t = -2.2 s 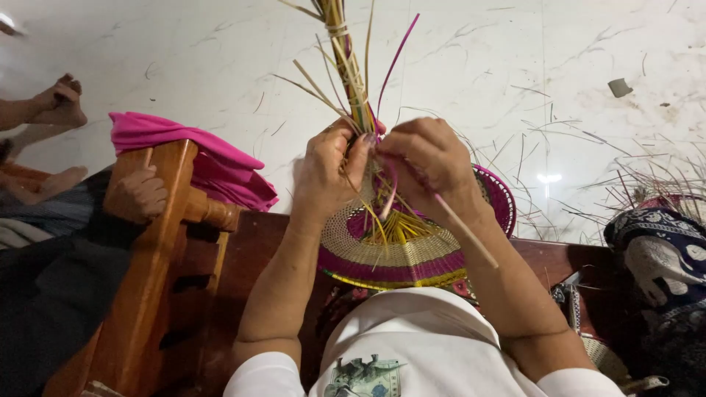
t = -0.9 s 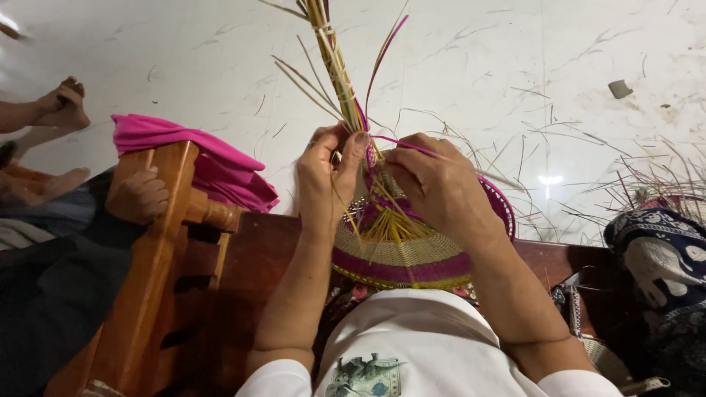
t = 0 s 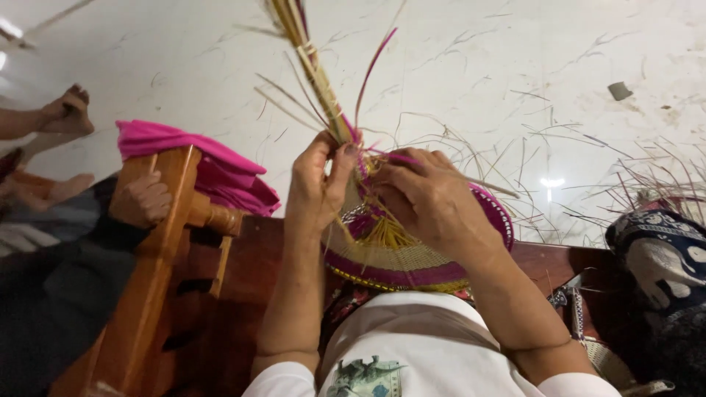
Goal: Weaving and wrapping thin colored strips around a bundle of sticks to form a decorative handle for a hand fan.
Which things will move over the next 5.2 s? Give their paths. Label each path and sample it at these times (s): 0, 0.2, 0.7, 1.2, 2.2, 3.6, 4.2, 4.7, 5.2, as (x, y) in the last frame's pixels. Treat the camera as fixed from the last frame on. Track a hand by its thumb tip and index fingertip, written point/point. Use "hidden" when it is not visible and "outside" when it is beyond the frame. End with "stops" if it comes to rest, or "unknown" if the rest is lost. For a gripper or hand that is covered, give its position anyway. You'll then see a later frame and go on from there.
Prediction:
woven hand fan with bundled strip handle: (375, 210) (376, 213) (387, 210) (392, 216) (399, 216) (394, 215) (370, 206) (374, 207) (390, 222)
left hand: (355, 149)/(357, 149) (360, 151)/(349, 150) (363, 156)/(373, 132) (363, 163)/(361, 192) (375, 168)/(383, 153) (376, 169)/(374, 166) (369, 165)/(358, 188) (362, 161)/(377, 153) (376, 171)/(383, 163)
right hand: (374, 185)/(371, 180) (383, 187)/(378, 178) (449, 203)/(429, 195) (375, 176)/(374, 146) (390, 150)/(389, 131) (370, 165)/(369, 160) (382, 238)/(371, 226) (396, 260)/(379, 246) (387, 190)/(385, 179)

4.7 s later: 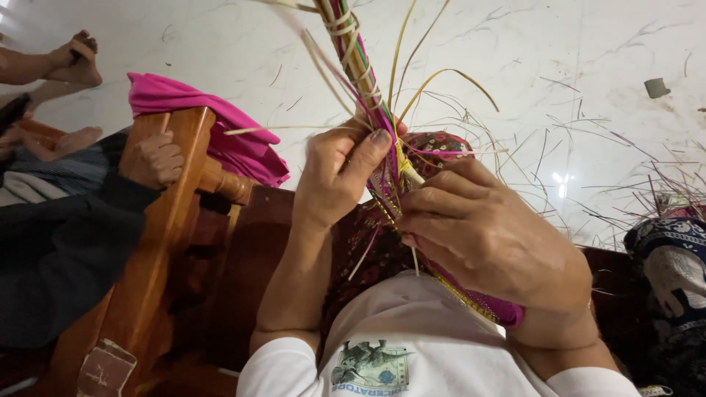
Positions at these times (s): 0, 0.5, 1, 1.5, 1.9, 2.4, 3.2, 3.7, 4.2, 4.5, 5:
woven hand fan with bundled strip handle: (395, 190) (409, 207) (411, 204) (408, 203) (402, 203) (402, 202) (369, 164) (390, 178) (409, 194) (405, 191) (400, 190)
left hand: (386, 139)/(401, 133) (401, 152)/(407, 143) (394, 150)/(394, 156) (389, 153)/(372, 179) (379, 150)/(392, 147) (391, 148)/(379, 182) (341, 111)/(345, 96) (356, 103)/(376, 88) (393, 144)/(417, 119) (386, 126)/(405, 100) (392, 125)/(404, 96)
right hand: (415, 247)/(398, 231) (409, 173)/(408, 161) (408, 174)/(403, 156) (413, 175)/(409, 149) (393, 163)/(396, 144) (409, 168)/(404, 169) (377, 193)/(369, 176) (436, 161)/(436, 133) (429, 120)/(434, 112) (412, 101)/(421, 86) (386, 134)/(400, 82)

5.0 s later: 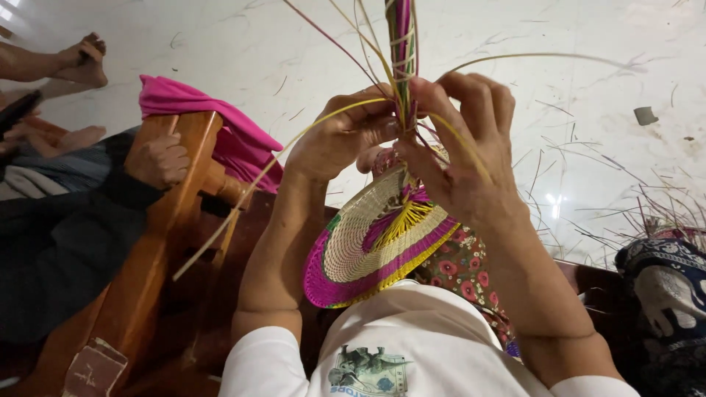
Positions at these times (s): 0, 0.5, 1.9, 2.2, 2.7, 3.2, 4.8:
left hand: (400, 128)/(413, 101) (403, 139)/(419, 117) (413, 131)/(423, 123) (421, 149)/(422, 134) (405, 132)/(421, 120) (401, 139)/(415, 125) (404, 133)/(405, 146)
right hand: (395, 137)/(412, 85) (393, 137)/(399, 122) (417, 140)/(419, 133) (419, 119)/(424, 127) (405, 163)/(405, 153) (411, 158)/(409, 159) unknown

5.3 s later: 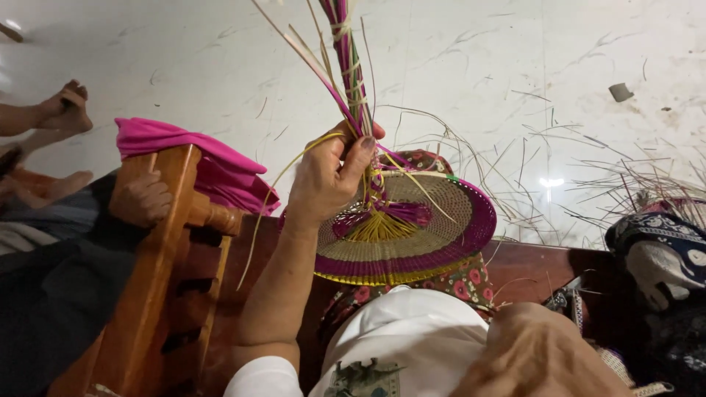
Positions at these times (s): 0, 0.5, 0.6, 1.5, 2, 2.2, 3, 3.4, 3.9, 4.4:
woven hand fan with bundled strip handle: (377, 201) (378, 201) (378, 200) (376, 210) (378, 212) (392, 218) (381, 202) (388, 209) stops
left hand: (370, 147)/(379, 143) (373, 146)/(378, 141) (370, 144)/(378, 141) (373, 158)/(366, 166) (367, 162)/(362, 174) (396, 173)/(399, 151) (359, 141)/(376, 128) (370, 154)/(387, 143) (369, 152)/(380, 134) (343, 161)/(362, 137)

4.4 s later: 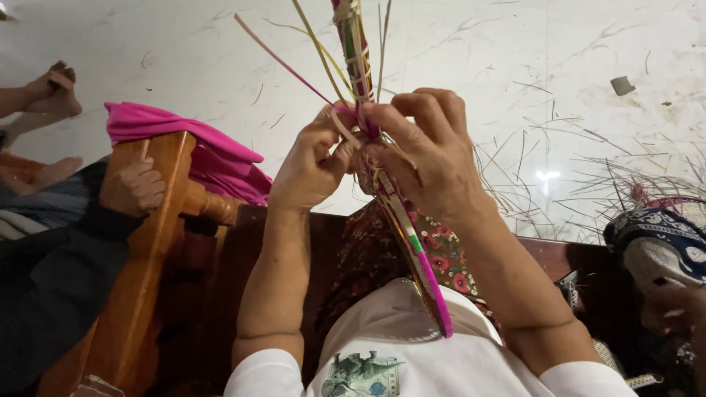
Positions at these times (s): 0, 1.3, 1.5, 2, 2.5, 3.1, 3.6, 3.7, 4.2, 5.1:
woven hand fan with bundled strip handle: (390, 201) (390, 207) (390, 204) (397, 204) (347, 171) stops
left hand: (349, 153)/(370, 128) (372, 139)/(380, 137) (372, 139)/(381, 137) (381, 138)/(376, 146) (309, 114)/(326, 108) (310, 122)/(321, 118) (313, 120)/(326, 114) (315, 119)/(326, 109) (313, 129)/(320, 123) (309, 124)/(317, 113)
right hand: (368, 145)/(369, 108) (371, 169)/(370, 170) (385, 173)/(376, 170) (400, 131)/(376, 110) (335, 232)/(322, 197) (329, 241)/(314, 204) stops

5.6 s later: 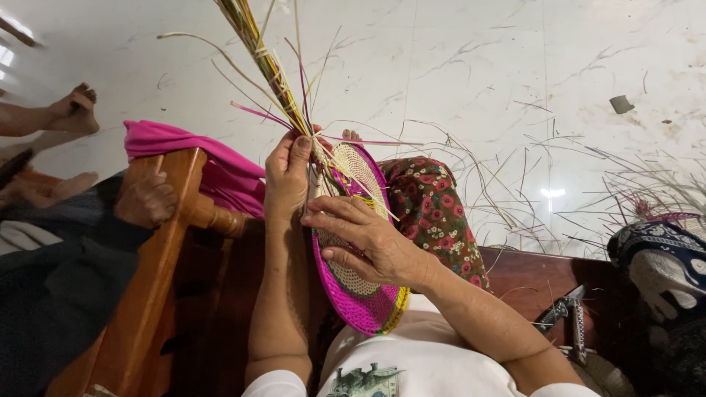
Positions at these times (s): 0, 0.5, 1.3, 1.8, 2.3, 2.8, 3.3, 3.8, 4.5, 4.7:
woven hand fan with bundled strip handle: (344, 185) (343, 186) (342, 187) (342, 189) (342, 188) (341, 187) (342, 186) (342, 186) (357, 209) (389, 220)
left hand: (304, 139)/(317, 131) (302, 141)/(315, 134) (297, 143)/(309, 136) (299, 143)/(310, 137) (298, 141)/(311, 135) (299, 141)/(310, 134) (301, 141)/(313, 133) (300, 142)/(312, 137) (333, 143)/(354, 134) (381, 174)/(405, 155)
right hand: (324, 252)/(306, 219) (325, 251)/(304, 220) (325, 251)/(306, 221) (323, 254)/(304, 222) (324, 253)/(305, 221) (325, 253)/(306, 221) (326, 250)/(306, 219) (327, 252)/(307, 221) (471, 284)/(457, 258) (429, 217)/(436, 173)

